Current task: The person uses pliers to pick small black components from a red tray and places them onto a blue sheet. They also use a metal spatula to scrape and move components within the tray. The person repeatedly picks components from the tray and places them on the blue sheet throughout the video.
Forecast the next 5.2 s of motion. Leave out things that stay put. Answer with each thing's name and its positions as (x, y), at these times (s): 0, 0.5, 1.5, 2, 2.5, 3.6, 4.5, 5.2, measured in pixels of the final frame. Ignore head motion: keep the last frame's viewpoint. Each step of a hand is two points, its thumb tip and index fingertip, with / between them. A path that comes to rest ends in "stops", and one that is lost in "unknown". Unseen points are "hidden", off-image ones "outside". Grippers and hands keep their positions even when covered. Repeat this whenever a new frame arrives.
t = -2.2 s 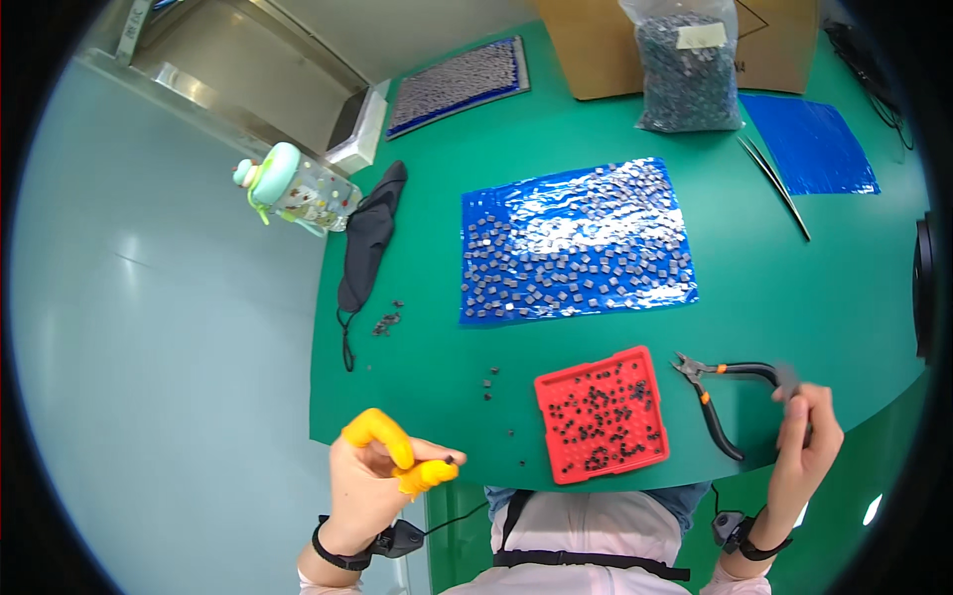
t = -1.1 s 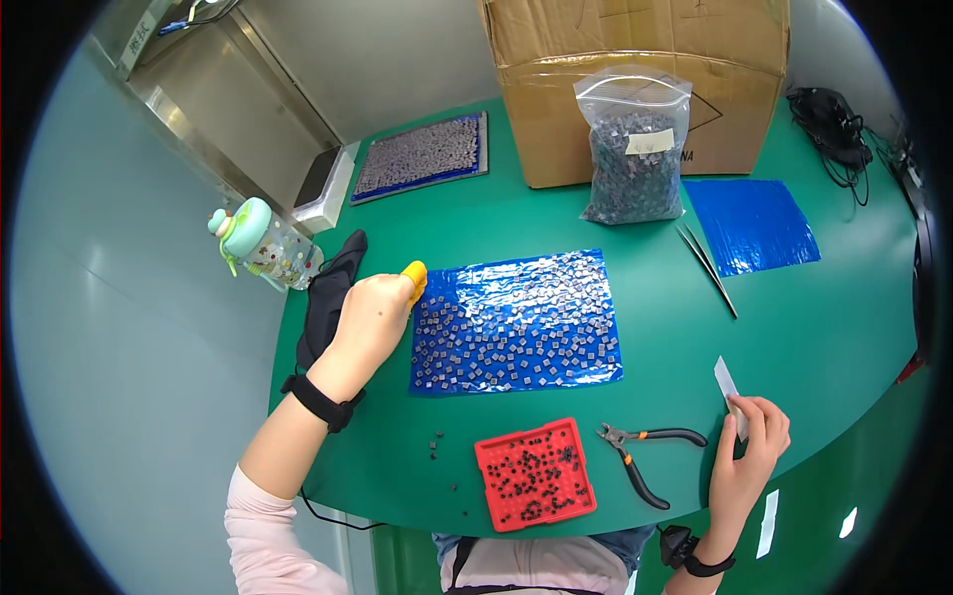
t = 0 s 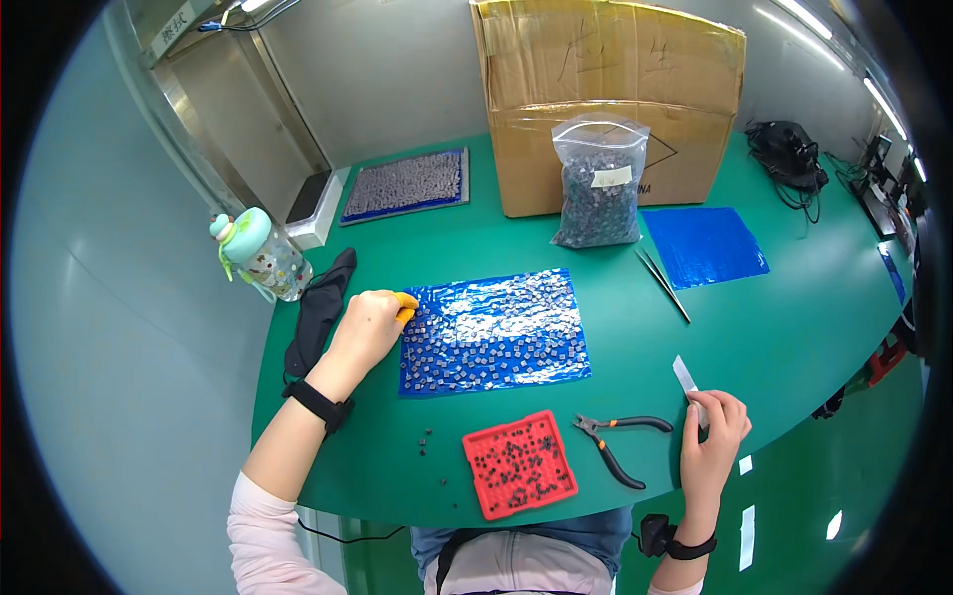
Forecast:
black and orange pliers: (608, 437) (608, 437) (608, 437) (608, 437) (635, 428) (535, 516) (547, 498) (561, 505)
small dark square component: (421, 452) (421, 452) hidden hidden hidden hidden (500, 484) (504, 506)
left hand: (407, 312)/(411, 303) (379, 304)/(386, 292) (408, 464)/(402, 448) (407, 478)/(404, 464) (472, 502)/(455, 477) (487, 516)/(465, 484) (500, 489)/(498, 481) (503, 507)/(502, 489)
right hand: (696, 411)/(695, 400) (682, 476)/(691, 472) outside (624, 476)/(635, 422) (635, 460)/(639, 423) (541, 531)/(532, 485) (544, 514)/(540, 470) (554, 523)/(554, 480)

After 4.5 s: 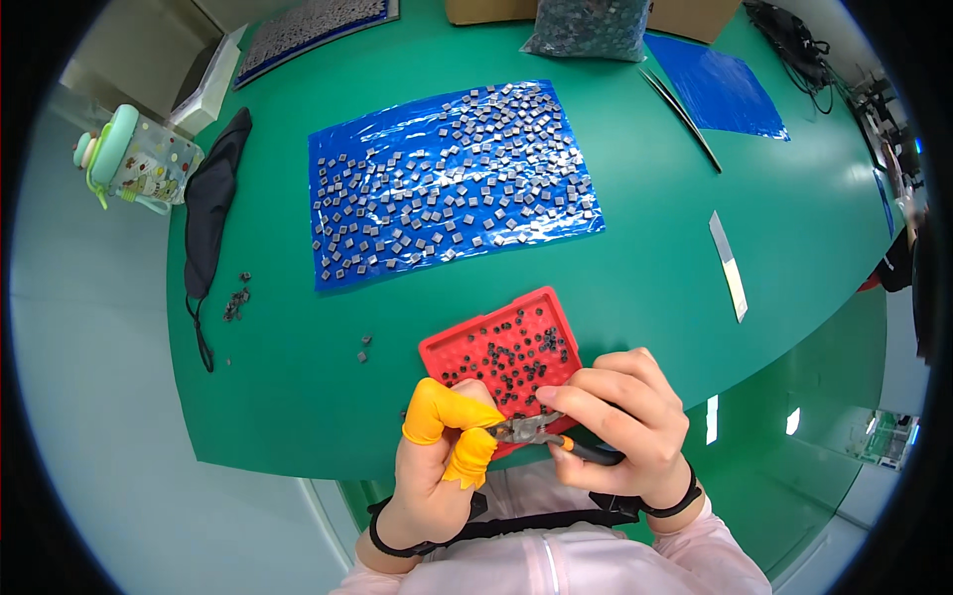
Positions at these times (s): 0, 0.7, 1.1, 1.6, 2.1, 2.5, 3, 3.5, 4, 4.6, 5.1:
black and orange pliers: (563, 436) (589, 448) (571, 466) (571, 452) (578, 454) (603, 397) (624, 405) (656, 337) stops
small dark square component: (493, 431) (501, 460) (506, 475) (508, 466) (510, 458) (474, 453) (486, 455) (373, 337) hidden hidden hidden
small dark square component: (362, 357) (362, 357) (362, 357) (362, 357) (362, 357) (362, 357) (362, 357) (362, 357) (362, 357) (362, 357) (402, 400)
left hand: (492, 431)/(486, 418) (501, 461)/(494, 429) (503, 477)/(506, 457) (486, 451)/(465, 417) (503, 463)/(490, 436) (467, 465)/(450, 430) (487, 472)/(472, 434) (359, 352)/(361, 310) (375, 154)/(379, 138) (362, 154)/(378, 128) (349, 373)/(341, 345)
right hand: (554, 446)/(547, 391) (571, 463)/(571, 407) (562, 473)/(556, 423) (563, 462)/(560, 411) (570, 462)/(568, 409) (612, 421)/(600, 361) (623, 427)/(617, 366) (649, 362)/(657, 309) stops

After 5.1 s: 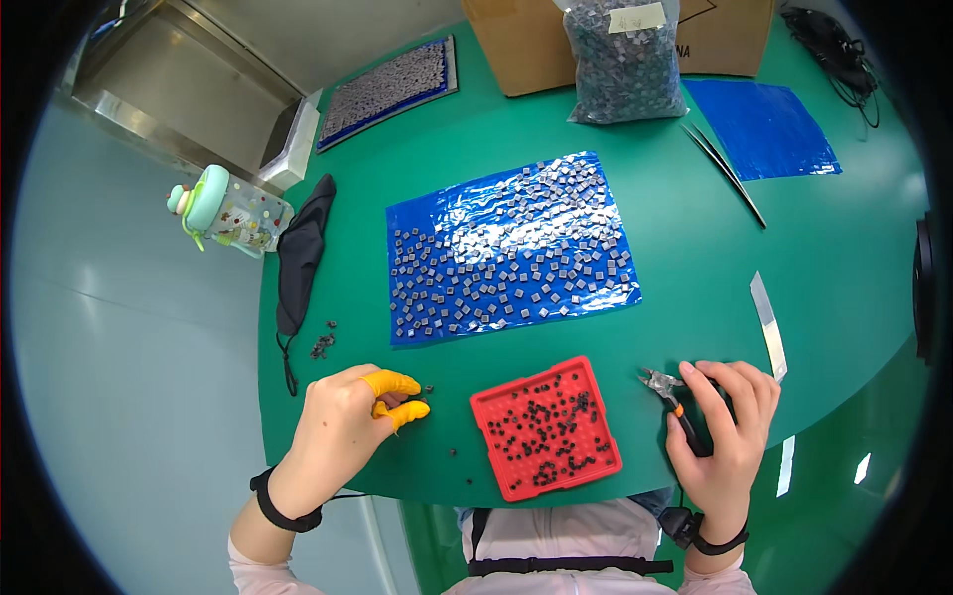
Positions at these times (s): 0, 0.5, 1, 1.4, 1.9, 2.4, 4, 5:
black and orange pliers: (681, 399) (683, 395) (626, 513) (599, 512) (601, 510) (596, 527) (608, 513) (605, 507)
small dark square component: (450, 438) (482, 480) (518, 524) (537, 507) (539, 506) (527, 529) (544, 511) (543, 505)
left hand: (414, 410)/(409, 387) (413, 418)/(416, 400) (511, 524)/(497, 502) (535, 512)/(527, 483) (540, 513)/(528, 486) (522, 529)/(535, 509) (532, 510)/(526, 486) (532, 505)/(526, 482)
right hand: (682, 419)/(691, 373) (684, 417)/(691, 370) (619, 513)/(629, 476) (594, 518)/(600, 481) (597, 508)/(597, 476) (585, 522)/(590, 494) (596, 515)/(607, 480) (598, 512)/(601, 476)

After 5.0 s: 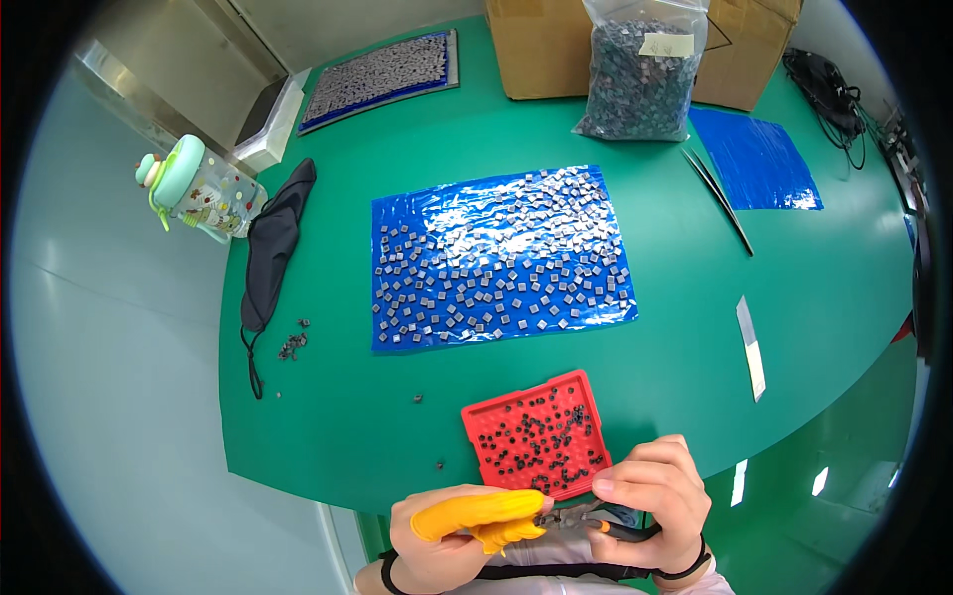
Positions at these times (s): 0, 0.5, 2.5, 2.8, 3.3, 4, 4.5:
black and orange pliers: (600, 519) (598, 516) (621, 458) (622, 456) (635, 451) (635, 441) (614, 488)
small dark square component: (417, 397) (417, 397) (417, 397) hidden hidden hidden (449, 494)
left hand: (527, 520)/(520, 497) (526, 524)/(526, 491) (397, 347)/(406, 329) (474, 468)/(520, 445) (404, 439)/(425, 408) (413, 408)/(414, 394) (435, 506)/(432, 481)
right hand: (590, 523)/(599, 490) (591, 519)/(599, 492) (623, 469)/(628, 429) (625, 468)/(628, 429) (633, 466)/(639, 426) (636, 458)/(641, 420) (607, 500)/(609, 464)

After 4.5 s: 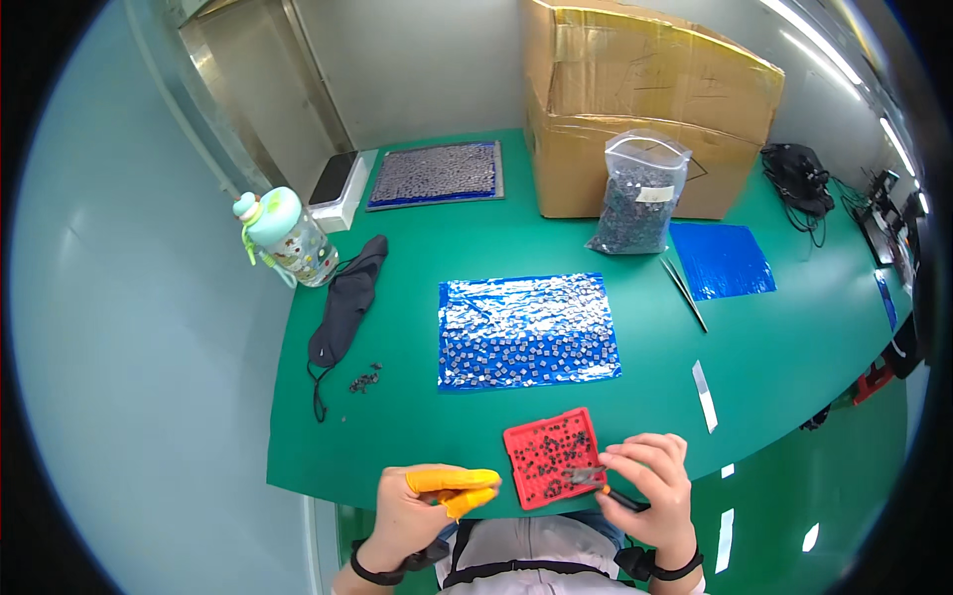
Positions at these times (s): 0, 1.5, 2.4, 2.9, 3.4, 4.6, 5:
black and orange pliers: (608, 482) (576, 504) (591, 508) (582, 505) (594, 504) (594, 500) (608, 467)
small dark square component: (496, 486) (535, 494) (552, 502) (540, 492) (555, 496) (551, 497) (524, 487)
left hand: (488, 493)/(487, 474) (530, 499)/(524, 492) (534, 506)/(538, 490) (538, 495)/(545, 481) (549, 504)/(552, 483) (544, 504)/(537, 484) (502, 489)/(509, 474)
right hand: (603, 496)/(604, 461) (567, 511)/(573, 480) (579, 514)/(588, 483) (567, 514)/(579, 477) (580, 511)/(590, 476) (580, 508)/(591, 474) (608, 480)/(612, 446)

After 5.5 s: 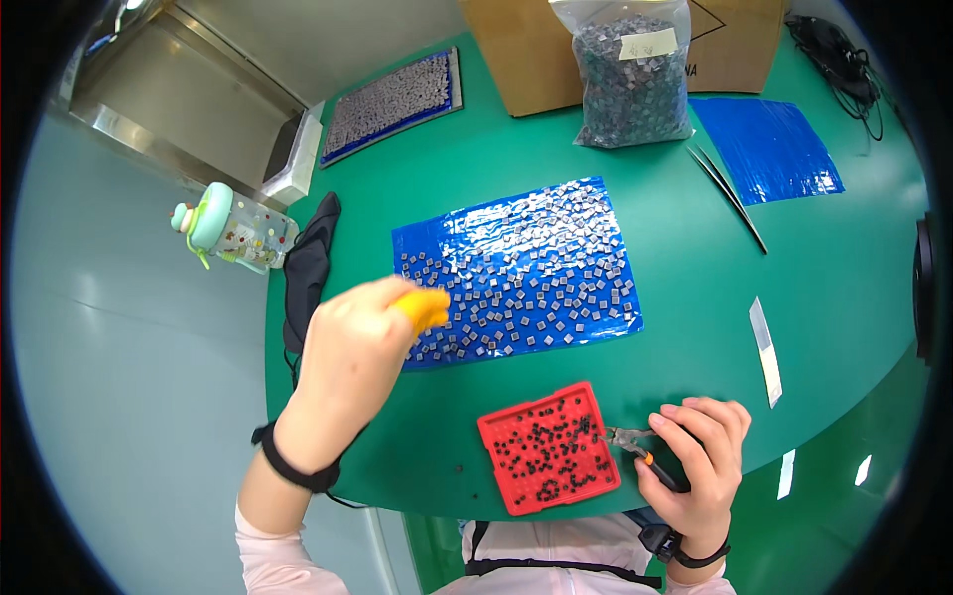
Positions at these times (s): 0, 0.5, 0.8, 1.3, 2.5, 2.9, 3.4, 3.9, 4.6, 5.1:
black and orange pliers: (651, 449) (645, 450) (642, 451) (644, 451) (600, 524) (606, 520) (611, 527) (609, 526) (609, 524) (621, 485)
small dark square component: (459, 467) (459, 467) (459, 467) (459, 467) (541, 523) (553, 515) (556, 531) (554, 527) (551, 527) (509, 510)
left hand: (423, 317)/(434, 300) (433, 258)/(451, 239) (428, 259)/(446, 240) (429, 460)/(439, 437) (517, 524)/(504, 480) (519, 522)/(518, 488) (541, 530)/(547, 513) (545, 526)/(549, 507) (537, 524)/(533, 502) (494, 511)/(512, 494)
right hand: (644, 463)/(656, 424) (645, 463)/(655, 424) (643, 462)/(653, 424) (645, 464)/(654, 422) (594, 528)/(597, 497) (596, 525)/(602, 493) (593, 531)/(605, 501) (592, 528)/(605, 498) (589, 527)/(605, 497) (616, 496)/(623, 463)

